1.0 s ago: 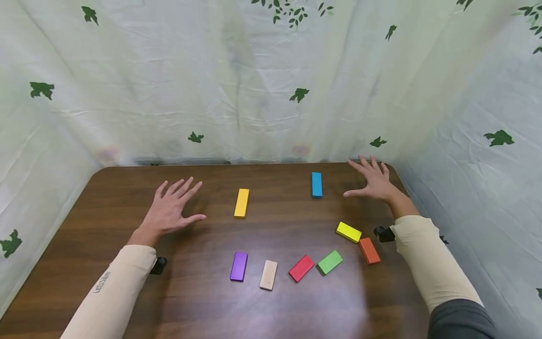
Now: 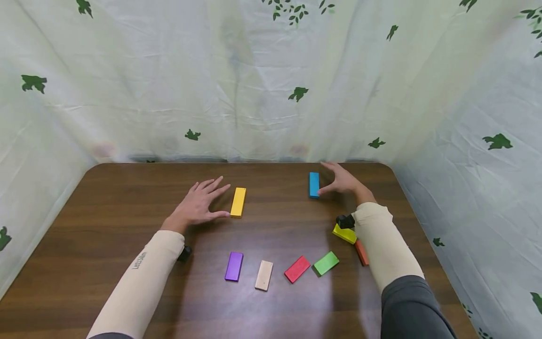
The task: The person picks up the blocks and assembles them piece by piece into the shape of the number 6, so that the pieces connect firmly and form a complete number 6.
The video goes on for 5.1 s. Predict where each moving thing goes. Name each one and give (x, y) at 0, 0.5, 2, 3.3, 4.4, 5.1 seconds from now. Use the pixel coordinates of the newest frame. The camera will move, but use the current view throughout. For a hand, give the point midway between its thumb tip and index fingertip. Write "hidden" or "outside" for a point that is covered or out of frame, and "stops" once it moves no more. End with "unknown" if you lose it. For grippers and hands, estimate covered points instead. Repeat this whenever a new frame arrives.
blue block: (314, 185) (314, 185) (312, 184) (295, 184) (272, 180) (268, 178)
left hand: (221, 200) (232, 205) stops
right hand: (312, 177) (306, 180) (305, 182) (287, 182) (265, 178) (262, 177)

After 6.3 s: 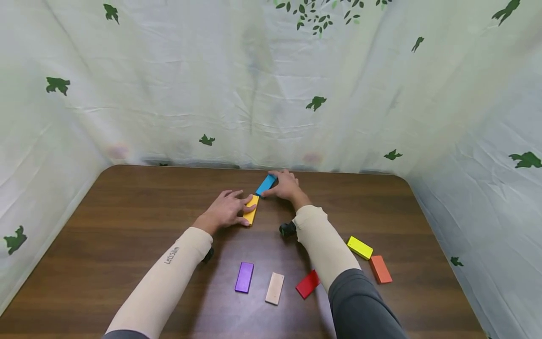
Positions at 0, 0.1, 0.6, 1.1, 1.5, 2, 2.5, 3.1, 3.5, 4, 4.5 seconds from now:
right hand: (257, 182) (256, 182) (253, 181) (251, 181) (251, 181) (251, 181) (252, 180) (268, 183) (281, 191) (295, 202) (319, 220)

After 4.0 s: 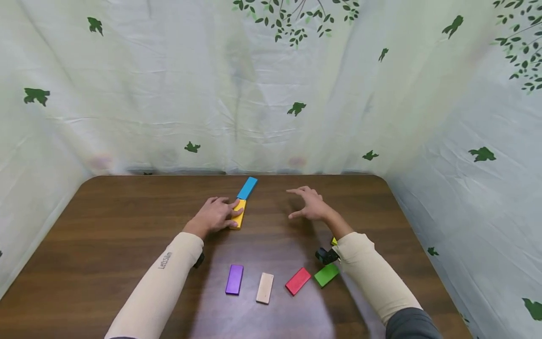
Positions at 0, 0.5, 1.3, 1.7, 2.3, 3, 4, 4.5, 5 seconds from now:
bright yellow block: (335, 241) (335, 241) (335, 241) (343, 242) (343, 242) (343, 242) (335, 238) (323, 235) (308, 232)
right hand: (280, 203) (303, 219) (329, 237) (332, 242) (334, 245) (336, 244) (328, 240) (317, 237) (303, 233)

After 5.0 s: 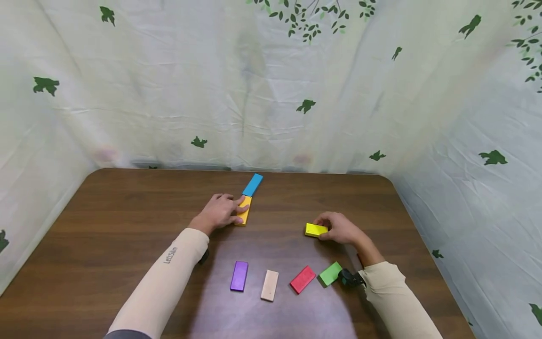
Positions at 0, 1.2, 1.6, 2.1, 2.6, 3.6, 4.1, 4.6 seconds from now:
bright yellow block: (317, 231) (272, 228) (261, 228) (253, 231) stops
right hand: (309, 231) (265, 227) (254, 228) (245, 231) (243, 231) (242, 231) (268, 222) (311, 226)

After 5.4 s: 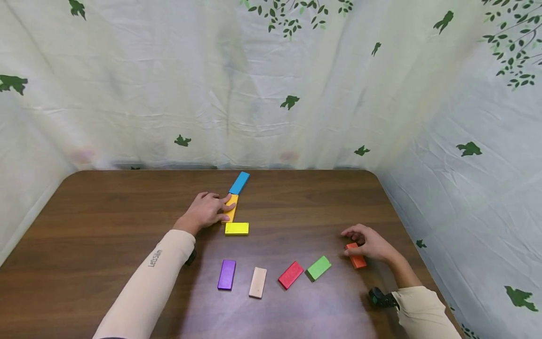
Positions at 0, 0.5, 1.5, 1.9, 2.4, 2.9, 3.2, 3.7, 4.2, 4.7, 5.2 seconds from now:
red-orange block: (356, 255) (355, 255) (349, 245) (339, 240) (323, 233) (307, 228) (299, 227) (283, 227) (268, 227) (261, 226) (258, 227)
right hand: (335, 244) (342, 255) (336, 247) (327, 241) (311, 234) (296, 228) (289, 226) (271, 227) (258, 227) (249, 227) (246, 228)

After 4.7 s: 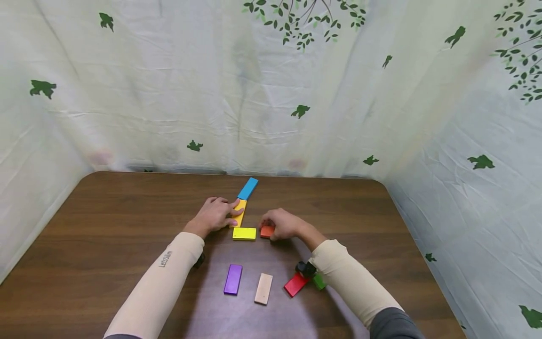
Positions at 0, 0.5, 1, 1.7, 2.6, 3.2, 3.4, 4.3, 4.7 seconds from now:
green block: (320, 282) (320, 282) (320, 282) (320, 282) (320, 282) (320, 282) (320, 282) (336, 276) (336, 273)
right hand: (258, 232) (255, 233) (255, 233) (254, 233) (260, 231) (288, 243) (296, 252) (316, 279) (317, 275)

